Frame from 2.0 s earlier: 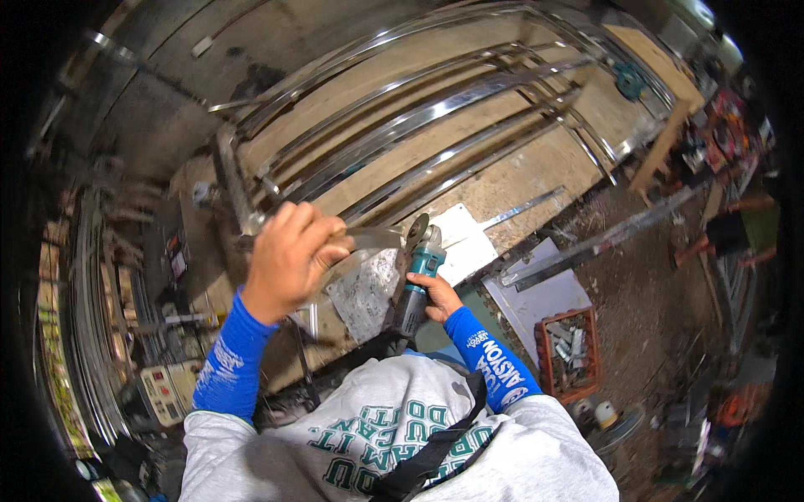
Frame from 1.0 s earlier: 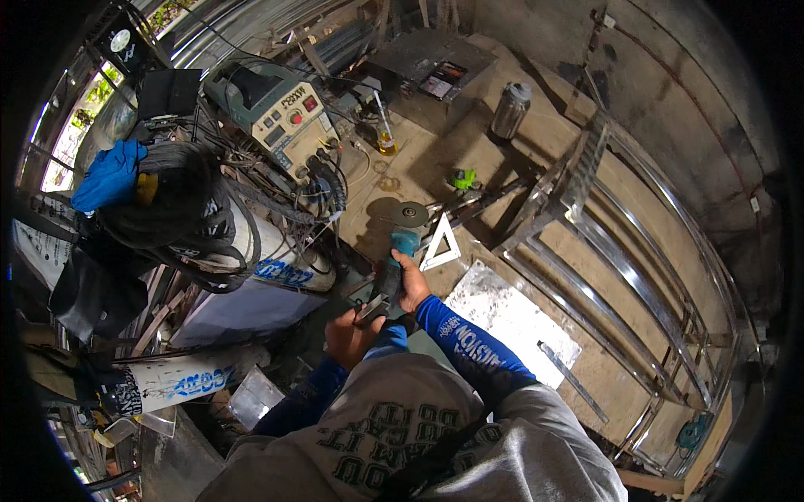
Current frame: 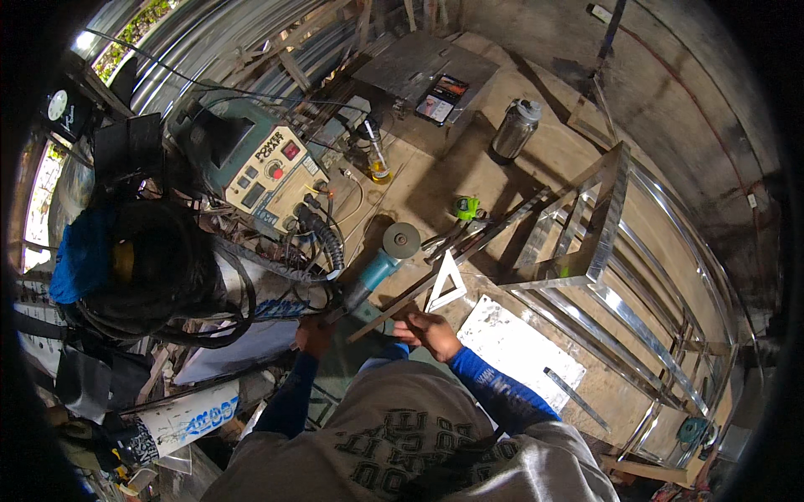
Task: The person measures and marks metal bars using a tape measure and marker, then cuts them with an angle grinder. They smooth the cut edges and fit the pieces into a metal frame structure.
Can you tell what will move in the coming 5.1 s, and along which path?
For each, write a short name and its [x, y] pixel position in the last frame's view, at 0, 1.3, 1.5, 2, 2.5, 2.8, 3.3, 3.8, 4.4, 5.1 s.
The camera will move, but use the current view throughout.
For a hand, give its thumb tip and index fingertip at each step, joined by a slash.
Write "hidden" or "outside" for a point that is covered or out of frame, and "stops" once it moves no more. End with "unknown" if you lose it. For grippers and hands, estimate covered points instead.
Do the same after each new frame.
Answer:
short square steel tube: [400, 329] [493, 381] [519, 417] [506, 448] [496, 470] [499, 464] [497, 461] [555, 447] [676, 416] [667, 291]
left hand: [336, 325]/[324, 320] [481, 389]/[510, 378] [475, 226]/[469, 226] [465, 108]/[450, 68] [460, 120]/[445, 82] [460, 120]/[446, 81] [455, 107]/[430, 63] [467, 112]/[465, 112] [517, 183]/[528, 171] [672, 295]/[654, 298]
right hand: [411, 314]/[404, 315] [493, 390]/[503, 383] [510, 417]/[520, 413] [500, 463]/[500, 469] [494, 457]/[491, 468] [503, 458]/[501, 459] [497, 453]/[496, 460] [578, 448]/[575, 444] [680, 404]/[682, 398] [671, 284]/[662, 291]

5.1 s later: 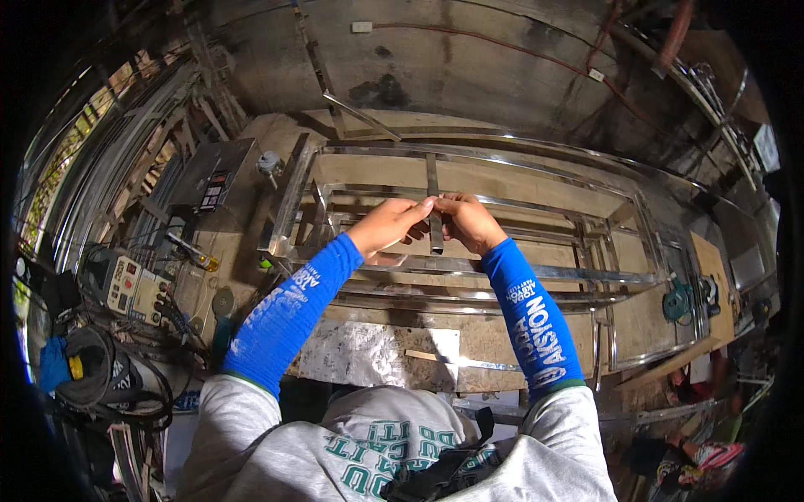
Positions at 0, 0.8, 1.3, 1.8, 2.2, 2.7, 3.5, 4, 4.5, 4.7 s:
short square steel tube: [435, 205] [434, 209] [434, 209] [435, 210] [379, 200] [330, 199] [331, 198] [322, 199] stops
left hand: [429, 204]/[432, 221] [440, 175]/[432, 191] [441, 180]/[434, 195] [440, 181]/[434, 197] [347, 135]/[338, 132] [306, 170]/[315, 179] [314, 176]/[305, 166] [319, 183]/[310, 171] [320, 189]/[324, 186] [323, 192]/[325, 189]
right hand: [435, 196]/[432, 209] [429, 200]/[431, 217] [429, 207]/[433, 221] [428, 208]/[430, 221] [369, 203]/[378, 218] [321, 197]/[329, 214] [327, 198]/[333, 213] [312, 194]/[318, 211] stops

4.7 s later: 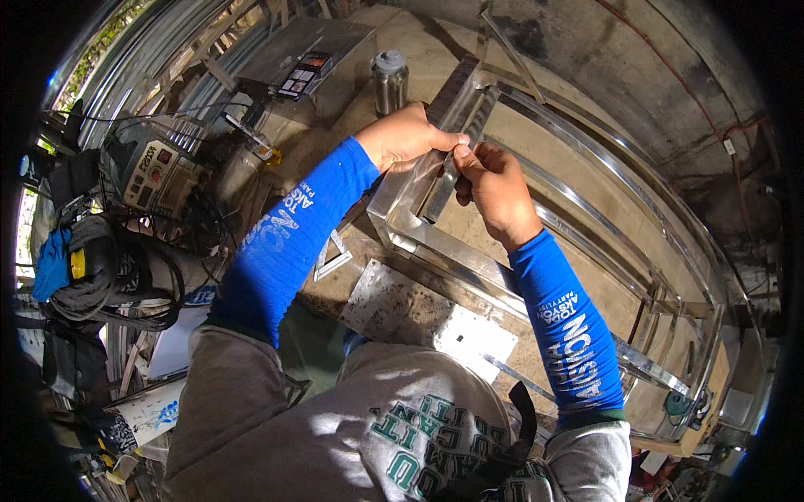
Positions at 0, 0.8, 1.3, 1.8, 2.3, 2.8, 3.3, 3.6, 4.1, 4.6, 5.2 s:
short square steel tube: [460, 153] [423, 140] [698, 307] [698, 333] [698, 328] [698, 330] [696, 330] [693, 330] [692, 332] [693, 336] [694, 342]
left hand: [465, 143]/[465, 137] [424, 111]/[423, 116] [397, 88]/[375, 73] [391, 86]/[369, 94] [384, 76]/[359, 86] [381, 77]/[360, 91] [386, 77]/[365, 88] [386, 73]/[371, 89] [377, 76]/[366, 82] [375, 79]/[366, 84] [683, 297]/[674, 294]
right hand: [455, 144]/[455, 167] [414, 142]/[416, 155] [694, 302]/[699, 304] [694, 341]/[695, 338] [700, 327]/[697, 325] [700, 329]/[696, 327] [698, 326]/[694, 326] [693, 329]/[691, 330] [693, 331]/[693, 333] [693, 336]/[692, 336] [694, 339]/[691, 339]

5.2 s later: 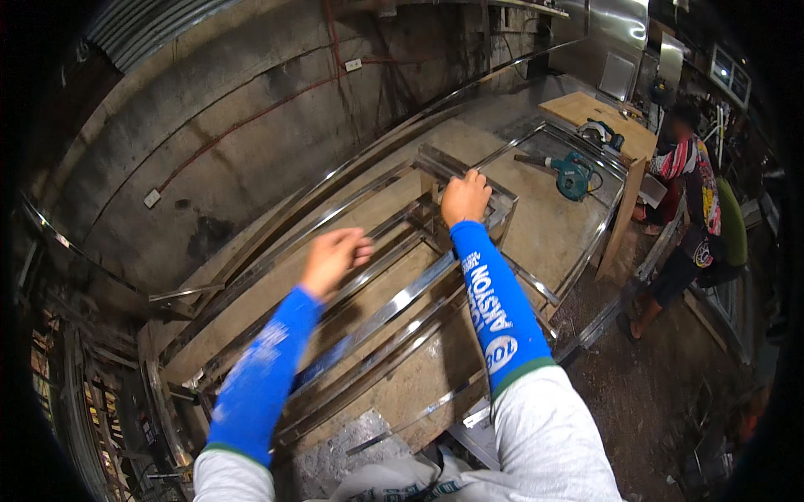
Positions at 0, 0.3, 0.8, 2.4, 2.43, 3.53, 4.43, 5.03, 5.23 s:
short square steel tube: [455, 183] [422, 186] [430, 184] [443, 190] [433, 187] [430, 185] [428, 184] stops
left hand: [351, 232]/[357, 236] [421, 177]/[427, 183] [438, 177]/[439, 184] [433, 180]/[441, 183] [429, 178]/[438, 183] [427, 176]/[431, 181] [425, 175]/[430, 179] [420, 175]/[426, 176] [416, 173]/[424, 174]
right hand: [449, 186]/[453, 187] [431, 188]/[437, 189] [439, 189]/[442, 191] [437, 190]/[442, 186] [434, 189]/[439, 185] [433, 186]/[437, 182] stops

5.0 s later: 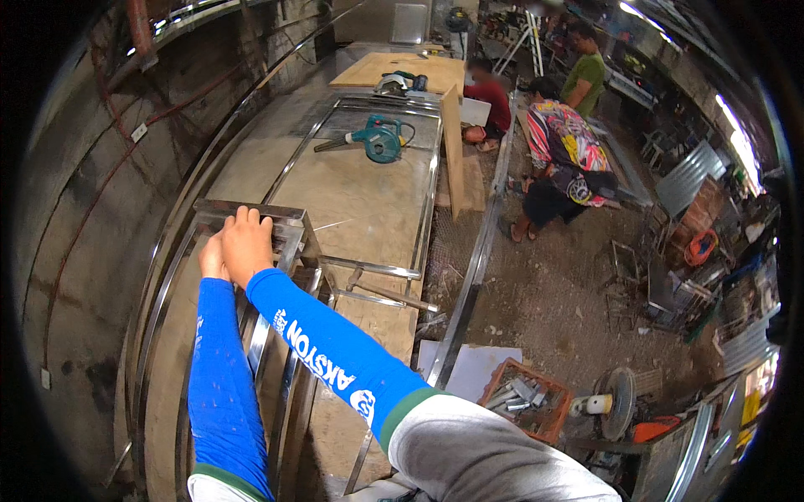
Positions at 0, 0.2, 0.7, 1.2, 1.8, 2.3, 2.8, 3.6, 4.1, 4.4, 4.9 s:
short square steel tube: [234, 232] [230, 232] [226, 233] [229, 231] [228, 231] [229, 231] [196, 239] [160, 404] [171, 390] [174, 391] [187, 389]
left hand: [225, 225]/[233, 223] [221, 225]/[230, 222] [208, 229]/[218, 227] [212, 227]/[224, 226] [214, 226]/[224, 227] [215, 227]/[223, 229] [200, 230]/[209, 241] [165, 420]/[157, 411] [176, 398]/[180, 400] [176, 399]/[182, 404] [188, 397]/[193, 404]
right hand: [232, 236]/[236, 227] [229, 236]/[234, 225] [224, 240]/[228, 228] [227, 238]/[232, 225] [226, 238]/[231, 226] [228, 238]/[233, 227] [224, 234]/[232, 225] [205, 259]/[199, 247] [224, 312]/[228, 310] stops

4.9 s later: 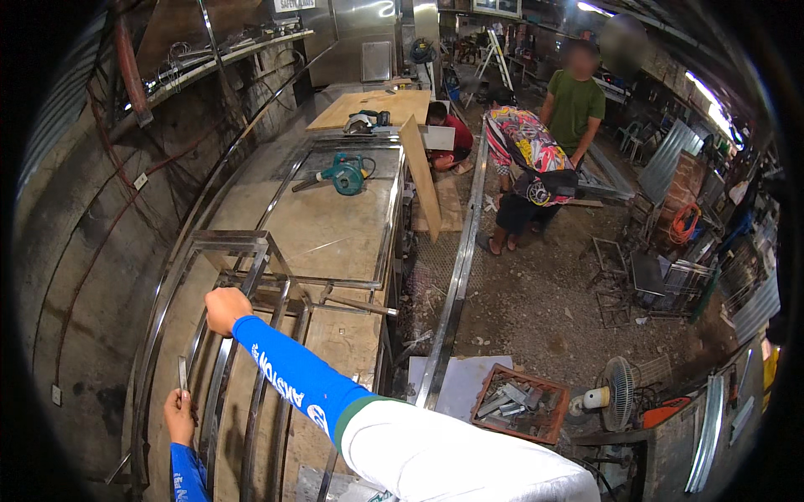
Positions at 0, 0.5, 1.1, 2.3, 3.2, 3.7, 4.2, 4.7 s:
short square steel tube: [183, 383] [189, 383] [188, 382] [189, 382] [185, 384] [180, 362] [185, 378] [174, 376]
left hand: [184, 390]/[188, 397] [189, 391]/[191, 396] [190, 390]/[192, 397] [191, 390]/[193, 395] [187, 392]/[191, 402] [195, 368]/[185, 377] [188, 388]/[180, 392] [179, 388]/[171, 389]
right hand: [214, 315]/[220, 311] [218, 316]/[220, 312] [219, 315]/[222, 311] [218, 313]/[222, 310] [329, 212]/[344, 180] [430, 210]/[448, 174] [460, 261]/[478, 227] [436, 324]/[445, 301]

